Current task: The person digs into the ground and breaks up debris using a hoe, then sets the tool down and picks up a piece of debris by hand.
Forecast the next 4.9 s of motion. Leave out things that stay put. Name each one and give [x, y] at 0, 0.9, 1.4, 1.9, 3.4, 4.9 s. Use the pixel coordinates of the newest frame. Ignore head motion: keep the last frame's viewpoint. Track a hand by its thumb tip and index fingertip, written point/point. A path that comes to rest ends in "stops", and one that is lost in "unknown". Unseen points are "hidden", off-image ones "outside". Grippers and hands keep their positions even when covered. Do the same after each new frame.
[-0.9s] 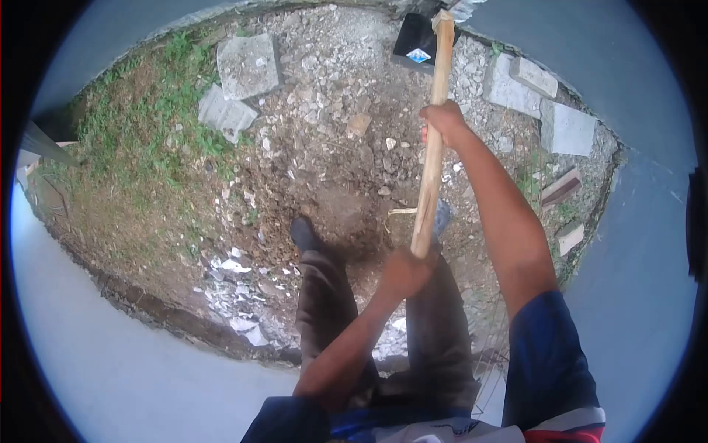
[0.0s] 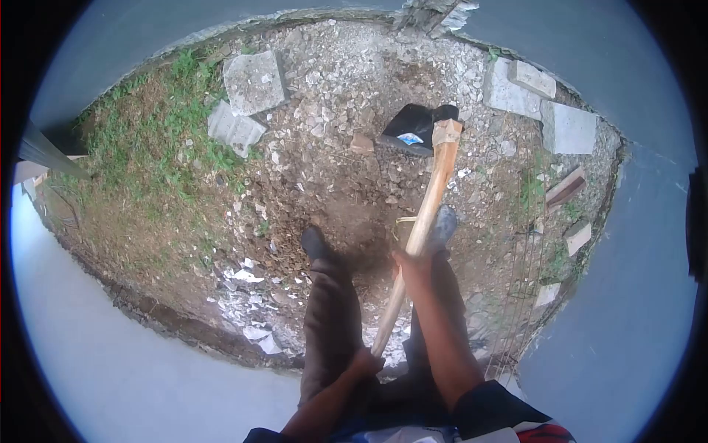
hoe with wooden handle and black blade: [429, 205] [413, 235] [427, 191] [437, 169] [396, 252] [322, 290]
left hand: [385, 355]/[375, 354] [397, 381]/[385, 382] [402, 343]/[392, 339] [403, 320]/[392, 320] [379, 385]/[371, 381] [281, 383]/[276, 381]
right hand: [399, 248]/[409, 245] [395, 269]/[405, 265] [408, 218]/[418, 214] [416, 196]/[425, 192] [380, 270]/[383, 268] [318, 273]/[323, 271]

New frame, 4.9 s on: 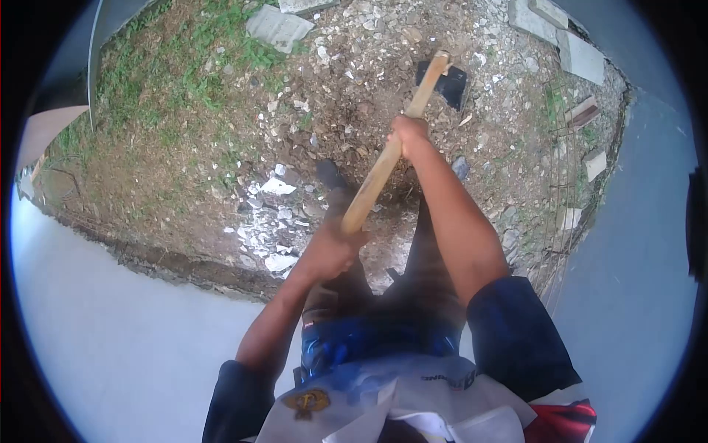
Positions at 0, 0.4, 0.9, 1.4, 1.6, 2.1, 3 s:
hoe with wooden handle and black blade: [413, 116] [357, 149] [483, 93] [399, 142] [364, 83] outside outside
long thin wire: hidden hidden [395, 103] [395, 103] [395, 103] [395, 103] [410, 118]
left hand: [366, 237]/[355, 241] [293, 316]/[284, 309] [440, 198]/[424, 195] [342, 308]/[333, 301] [344, 261]/[335, 267] [333, 35]/[314, 46] [327, 40]/[309, 59]
right hand: [392, 123]/[395, 125] [312, 192]/[325, 186] [469, 89]/[471, 91] [358, 186]/[371, 177] [343, 131]/[352, 117] [493, 137]/[492, 131] [505, 107]/[504, 108]

